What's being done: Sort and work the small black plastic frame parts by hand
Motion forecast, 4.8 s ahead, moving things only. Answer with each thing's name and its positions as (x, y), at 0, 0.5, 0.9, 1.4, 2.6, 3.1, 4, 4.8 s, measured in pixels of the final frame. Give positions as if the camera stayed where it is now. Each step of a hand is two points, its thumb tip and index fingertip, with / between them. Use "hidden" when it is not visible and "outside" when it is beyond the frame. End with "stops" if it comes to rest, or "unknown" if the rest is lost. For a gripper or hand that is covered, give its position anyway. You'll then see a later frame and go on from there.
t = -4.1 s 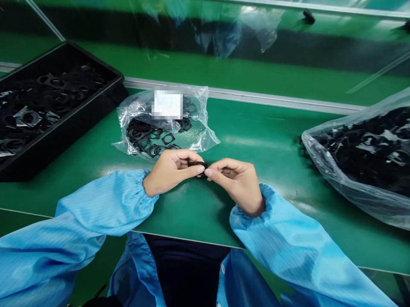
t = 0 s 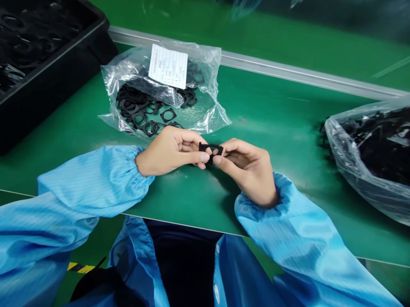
black plastic frame part: (211, 154) (215, 150) (217, 154) (212, 147) (213, 155) (213, 157) (210, 146) (216, 158)
left hand: (221, 159)/(209, 153) (217, 142)/(210, 152) (216, 142)/(207, 155) (215, 147)/(211, 134) (214, 157)/(216, 156) (212, 157)/(210, 158) (213, 145)/(207, 136) (214, 160)/(212, 161)
right hand: (211, 159)/(218, 156) (217, 154)/(220, 157) (221, 163)/(219, 160) (220, 151)/(223, 137) (218, 157)/(214, 152) (219, 162)/(215, 159) (216, 151)/(221, 153) (222, 156)/(221, 159)

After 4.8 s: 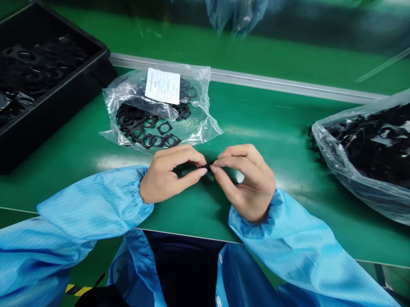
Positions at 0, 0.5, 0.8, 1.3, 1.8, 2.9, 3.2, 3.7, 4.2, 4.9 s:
black plastic frame part: (208, 166) (208, 160) (209, 163) (208, 163) (202, 140) (178, 149) stops
left hand: (207, 169)/(204, 169) (203, 159)/(202, 159) (205, 162)/(203, 159) (208, 159)/(201, 155) (192, 135)/(184, 130) (194, 163)/(204, 156) (189, 162)/(198, 158) (187, 150)/(188, 150) (186, 150)/(187, 146) (188, 153)/(188, 150)
right hand: (213, 164)/(212, 167) (207, 161)/(213, 160) (206, 165)/(206, 158) (213, 158)/(214, 161) (206, 155)/(210, 148) (319, 148)/(298, 142) (357, 152)/(405, 127) (366, 151)/(373, 127) (393, 142)/(389, 128) (351, 179)/(346, 192)

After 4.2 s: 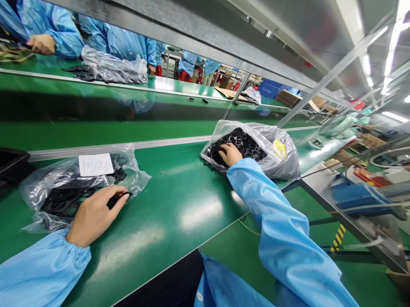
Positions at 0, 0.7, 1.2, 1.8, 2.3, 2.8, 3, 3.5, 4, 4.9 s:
black plastic frame part: (119, 198) (119, 200) (119, 199) (121, 189) (121, 189) (121, 189) (121, 189) (121, 189) (121, 189) (130, 178)
large clear bag of black parts: (252, 150) (250, 151) (241, 153) (246, 150) (245, 158) (241, 156) (234, 152) (229, 150) stops
black plastic frame part: hidden hidden hidden hidden hidden hidden hidden (170, 185) (160, 185) (150, 184)
small bunch of black frame parts: hidden hidden hidden (201, 162) (184, 167) (163, 173) stops
left hand: (125, 194)/(125, 193) (127, 196)/(127, 194) (128, 194)/(128, 193) (205, 179)/(199, 157) (194, 180)/(194, 172) (200, 186)/(201, 187) (197, 186)/(198, 190) (168, 200)/(172, 192) (112, 184)/(116, 185) (121, 170)/(120, 178)
right hand: (221, 151)/(218, 146) (220, 170)/(223, 176) (199, 179)/(207, 187) (243, 147)/(249, 163) (244, 204)/(242, 202) (271, 165)/(274, 162) (266, 162)/(266, 157) (224, 189)/(217, 185) (165, 186)/(164, 181) (147, 174)/(150, 179)

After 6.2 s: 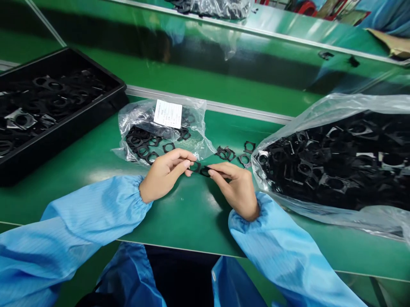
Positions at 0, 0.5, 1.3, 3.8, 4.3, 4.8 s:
black plastic frame part: (195, 167) (200, 171) (198, 174) hidden hidden (196, 177)
black plastic frame part: (205, 171) (203, 172) (200, 175) hidden hidden (205, 181)
left hand: (194, 160)/(194, 159) (198, 167)/(196, 167) (196, 167)/(195, 167) unknown
right hand: (209, 170)/(204, 168) (202, 172)/(210, 174) (197, 180)/(205, 176) unknown

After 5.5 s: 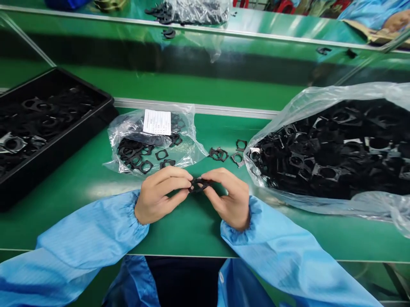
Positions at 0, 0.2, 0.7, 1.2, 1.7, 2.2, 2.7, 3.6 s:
black plastic frame part: (198, 184) (199, 185) (196, 176) (196, 177) (195, 178) (197, 181) (195, 188) (194, 182)
black plastic frame part: (201, 185) (202, 185) (198, 177) (198, 178) (197, 180) (199, 182) (197, 190) (197, 182)
left hand: (189, 183)/(191, 187) (188, 183)/(192, 189) (191, 179)/(189, 172) (190, 178)/(190, 177) (185, 176)/(193, 176) (194, 180)/(191, 182) (198, 183)/(192, 187) (194, 182)/(191, 185)
right hand: (203, 180)/(199, 180) (205, 180)/(200, 182) (192, 180)/(204, 189) (196, 179)/(198, 180) (195, 178)/(198, 174) (192, 179)/(196, 182) (193, 184)/(200, 189) (191, 181)/(198, 186)

